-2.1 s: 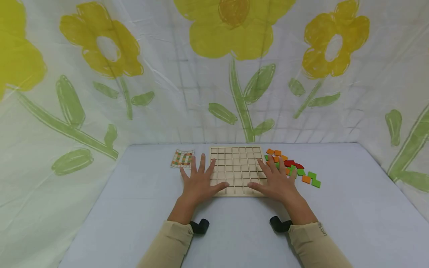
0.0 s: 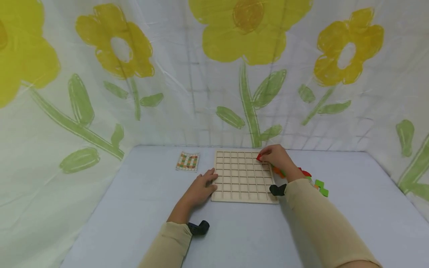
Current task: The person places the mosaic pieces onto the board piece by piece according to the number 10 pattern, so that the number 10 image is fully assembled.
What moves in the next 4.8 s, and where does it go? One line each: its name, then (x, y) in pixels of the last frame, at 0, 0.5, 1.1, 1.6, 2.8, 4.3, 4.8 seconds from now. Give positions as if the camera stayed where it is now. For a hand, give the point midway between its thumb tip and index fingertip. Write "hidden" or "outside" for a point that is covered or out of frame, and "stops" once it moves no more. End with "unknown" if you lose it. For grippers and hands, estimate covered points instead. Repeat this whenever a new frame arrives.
orange square tile: (276, 170) (276, 170) (276, 170) (275, 169) (264, 156) (249, 160) (249, 160)
right hand: (257, 156) (252, 160) (266, 154) (273, 172) (261, 156) (259, 152) (269, 161)

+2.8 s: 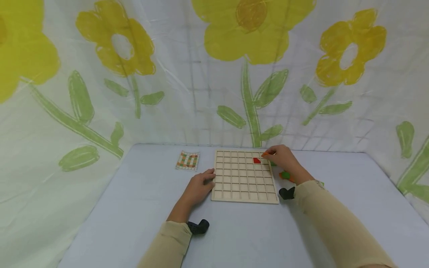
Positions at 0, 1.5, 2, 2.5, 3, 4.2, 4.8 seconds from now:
orange square tile: (265, 156) (249, 160) stops
green square tile: (273, 164) hidden (273, 162) (276, 160) (266, 160) (258, 167) (258, 166)
right hand: (261, 156) (259, 152) (270, 161) (270, 160) (261, 162) (254, 166) (278, 160)

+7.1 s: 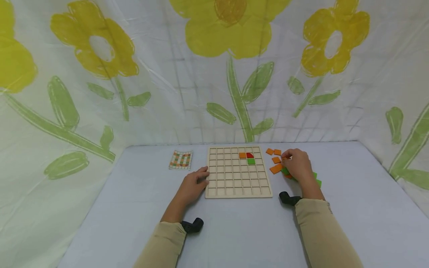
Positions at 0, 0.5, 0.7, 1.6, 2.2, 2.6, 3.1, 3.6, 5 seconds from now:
orange square tile: (284, 159) (257, 163) (253, 166) stops
green square tile: (285, 171) hidden hidden hidden (285, 170) (285, 168) (283, 166) (268, 167) (253, 174)
right hand: (279, 160) (257, 161) (253, 163) (263, 161) (280, 170) (281, 169) (280, 169) (265, 167) (278, 160)

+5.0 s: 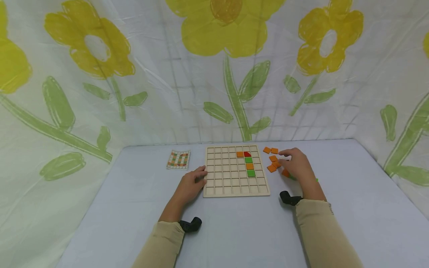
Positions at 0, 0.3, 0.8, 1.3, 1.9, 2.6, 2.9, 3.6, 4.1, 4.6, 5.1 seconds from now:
red quarter-circle tile: hidden (287, 162) (284, 164) (278, 161) (257, 175) (252, 181) stops
orange square tile: (273, 159) (273, 159) (273, 159) (273, 159) (273, 159) (273, 159) (272, 159) (270, 161) (268, 163) (265, 163) (244, 179)
right hand: (276, 158) (280, 162) (279, 163) (273, 162) (256, 173) (251, 179) (253, 169) (265, 163) (264, 165) (260, 164) (242, 178)

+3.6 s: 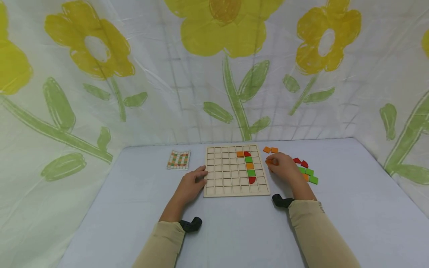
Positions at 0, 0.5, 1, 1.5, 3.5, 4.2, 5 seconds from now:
orange square tile: (270, 161) (268, 162) (265, 163) (244, 179) stops
red quarter-circle tile: (297, 161) (297, 161) (297, 161) (297, 161) (286, 156) (241, 175) (236, 179)
right hand: (265, 163) (264, 165) (260, 164) (242, 178) (280, 155) (237, 173) (231, 179)

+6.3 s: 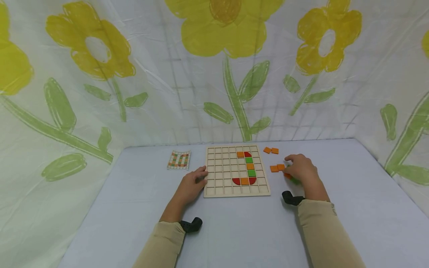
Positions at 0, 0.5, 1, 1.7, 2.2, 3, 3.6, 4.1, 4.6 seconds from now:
green square tile: (288, 167) (284, 168) (284, 169) (283, 166) (281, 164) (235, 173) stops
right hand: (282, 166) (277, 165) (277, 160) (282, 164) (279, 164) (233, 171) (250, 161) (274, 164) (270, 164)

